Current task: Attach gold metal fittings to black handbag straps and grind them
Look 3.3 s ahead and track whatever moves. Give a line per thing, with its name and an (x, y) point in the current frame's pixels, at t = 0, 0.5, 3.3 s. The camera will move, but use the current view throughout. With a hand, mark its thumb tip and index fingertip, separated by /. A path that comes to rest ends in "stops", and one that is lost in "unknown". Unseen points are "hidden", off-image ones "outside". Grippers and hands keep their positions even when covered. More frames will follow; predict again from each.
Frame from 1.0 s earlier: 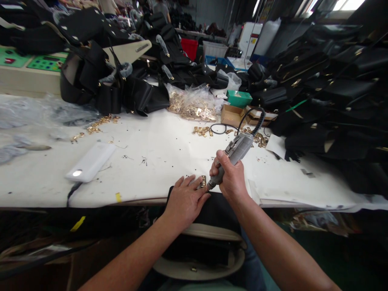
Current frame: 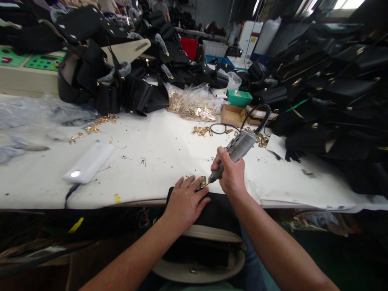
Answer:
gray electric screwdriver: (233, 156) (223, 158) (236, 174)
black handbag with beige lining: (202, 234) (202, 234) (362, 284)
right hand: (219, 148)/(218, 159) (208, 154)/(210, 167) (387, 238)/(358, 223)

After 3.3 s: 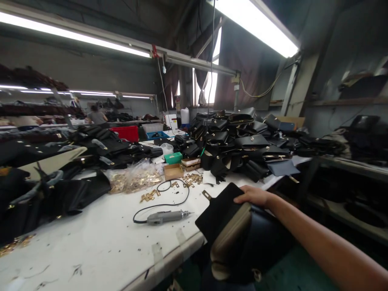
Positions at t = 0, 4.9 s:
black handbag with beige lining: (29, 209) (38, 205)

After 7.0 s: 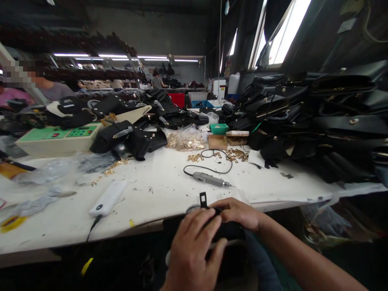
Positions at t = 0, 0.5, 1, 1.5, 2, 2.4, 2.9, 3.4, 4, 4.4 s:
black handbag with beige lining: (209, 247) (204, 225) (210, 216) (209, 212) (207, 212) (203, 221) (202, 232) (203, 238) stops
gold metal fitting: hidden hidden hidden (200, 156) (201, 155) (200, 165) (202, 178) (199, 193) stops
left hand: (217, 236)/(218, 217) (200, 201)/(197, 208) (199, 204)/(197, 212) (197, 205)/(195, 214) (197, 204)/(196, 211) (198, 200)/(198, 207) (198, 199)/(200, 203) (198, 197)/(201, 200) (198, 197)/(200, 202) (198, 198)/(199, 197)
right hand: (221, 222)/(206, 215) (213, 212)/(206, 206) (204, 159)/(203, 158) (201, 159)/(200, 156) (202, 159)/(203, 157) (203, 169)/(201, 171) (205, 183)/(203, 184) (200, 190)/(199, 192) (201, 192)/(199, 197) (200, 195)/(198, 196)

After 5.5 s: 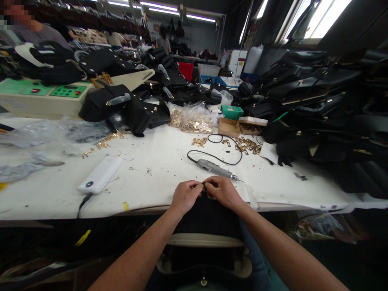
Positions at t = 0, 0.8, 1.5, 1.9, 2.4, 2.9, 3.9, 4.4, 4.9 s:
left hand: (201, 186)/(205, 189) (203, 186)/(205, 190) (204, 184)/(204, 190) (207, 196)/(209, 191) (204, 197)/(208, 190) (203, 196)/(207, 189) (202, 195)/(205, 189) (205, 203)/(209, 197) (206, 204)/(209, 197)
right hand: (207, 185)/(202, 187) (208, 185)/(202, 187) (206, 188)/(202, 187) (208, 192)/(205, 187) (211, 196)/(204, 187) (209, 194)/(203, 186) (207, 185)/(205, 184) stops

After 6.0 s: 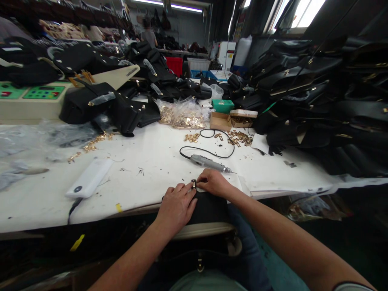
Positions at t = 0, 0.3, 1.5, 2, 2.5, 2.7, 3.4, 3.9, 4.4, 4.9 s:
black handbag with beige lining: (200, 229) (200, 230) hidden hidden (206, 203) (206, 207) (199, 228) stops
gold metal fitting plate: hidden hidden hidden hidden (242, 141) (241, 140) (193, 182) stops
right hand: (198, 184)/(197, 184) (201, 184)/(200, 185) (228, 155)/(225, 155) (239, 145)/(239, 146) (244, 143)/(242, 143) (244, 142)/(240, 141) (195, 180)/(194, 181) (193, 181)/(191, 182) (193, 181)/(192, 182) (194, 179)/(193, 180)

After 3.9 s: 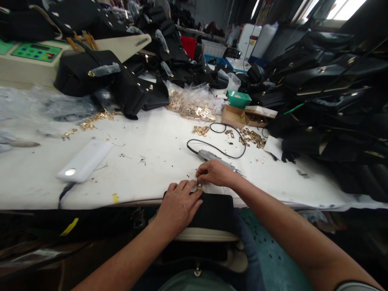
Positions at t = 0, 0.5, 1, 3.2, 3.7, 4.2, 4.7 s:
gray electric screwdriver: (216, 160) (216, 160) (216, 160) (245, 142) (293, 143) (288, 142) (254, 153)
black handbag with beige lining: (201, 231) (201, 230) (201, 231) hidden hidden (212, 205) (206, 230)
right hand: (200, 180)/(197, 180) (199, 179)/(198, 180) (201, 177)/(199, 177) (250, 145)/(243, 144) (293, 130)/(290, 139) (285, 130)/(283, 138) (257, 139)/(251, 147)

